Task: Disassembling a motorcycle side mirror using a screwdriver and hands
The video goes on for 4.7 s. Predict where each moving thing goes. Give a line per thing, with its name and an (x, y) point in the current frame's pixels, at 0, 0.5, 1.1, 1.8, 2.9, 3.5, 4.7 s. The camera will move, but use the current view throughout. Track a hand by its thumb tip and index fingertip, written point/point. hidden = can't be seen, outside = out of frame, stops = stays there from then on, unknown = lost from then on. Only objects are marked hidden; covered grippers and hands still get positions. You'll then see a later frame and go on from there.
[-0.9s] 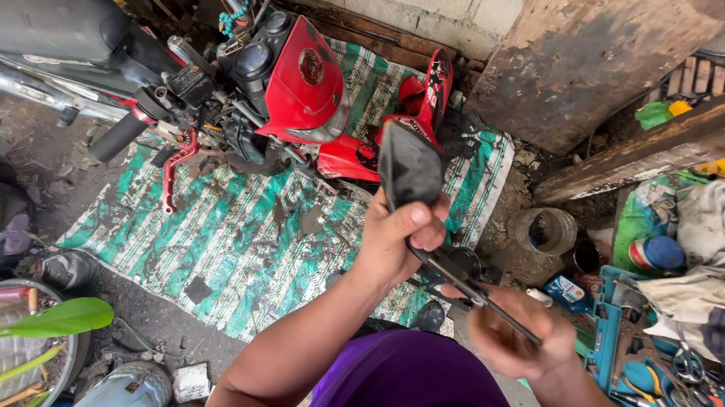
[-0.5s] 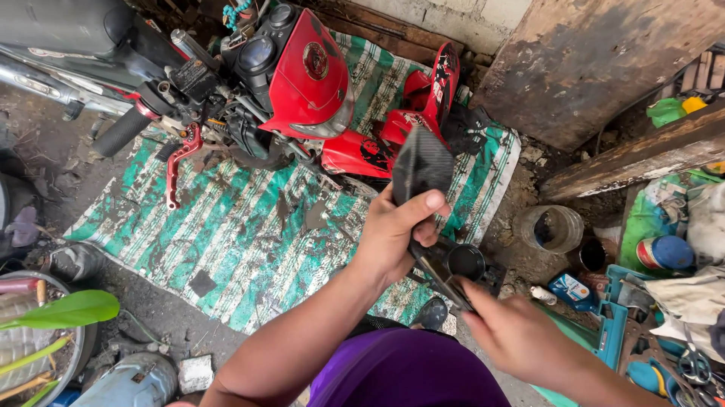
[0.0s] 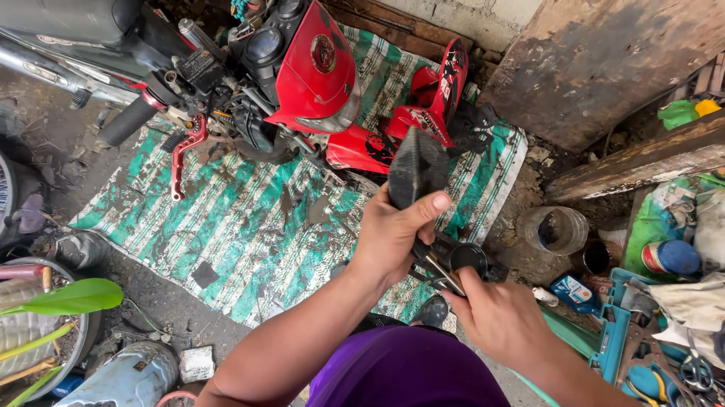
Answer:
black motorcycle side mirror with stem: (418, 183) (420, 196) (399, 169) (401, 223) (389, 234) (396, 219) (431, 269)
left hand: (448, 197)/(422, 202) (385, 209)/(456, 185) (406, 176)/(402, 148) (377, 174)/(399, 200) (354, 214)/(365, 229) (416, 215)/(388, 217) (429, 272)/(427, 259)
right hand: (448, 296)/(464, 289) (466, 288)/(457, 303) (435, 251)/(434, 265) (422, 273)/(430, 270) (418, 268)/(425, 276) (432, 271)/(433, 265) (491, 305)/(485, 295)

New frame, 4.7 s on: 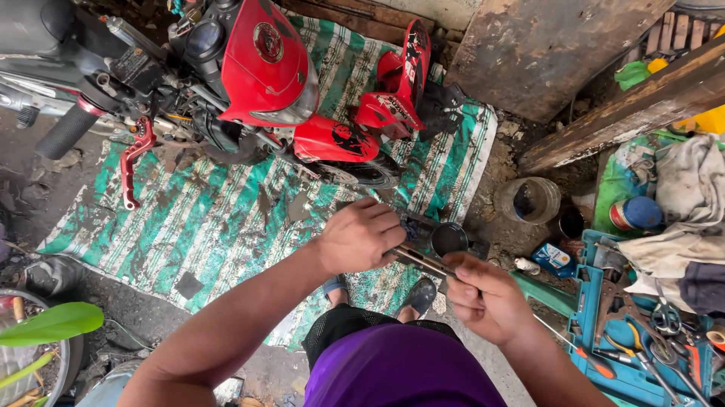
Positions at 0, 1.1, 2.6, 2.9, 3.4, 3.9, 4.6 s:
black motorcycle side mirror with stem: (399, 249) (372, 216) (367, 231) (371, 248) (391, 203) (385, 160) (405, 138)
left hand: (396, 251)/(392, 239) (336, 233)/(358, 194) (343, 210)/(375, 208) (352, 262)/(409, 223) (361, 219)/(387, 164) (365, 118)/(390, 144) (381, 93)/(374, 115)
right hand: (460, 276)/(453, 268) (454, 247)/(448, 239) (456, 273)/(445, 255) (468, 278)/(458, 256) (451, 287)/(445, 267) (429, 231)/(419, 235) (433, 211)/(431, 190)

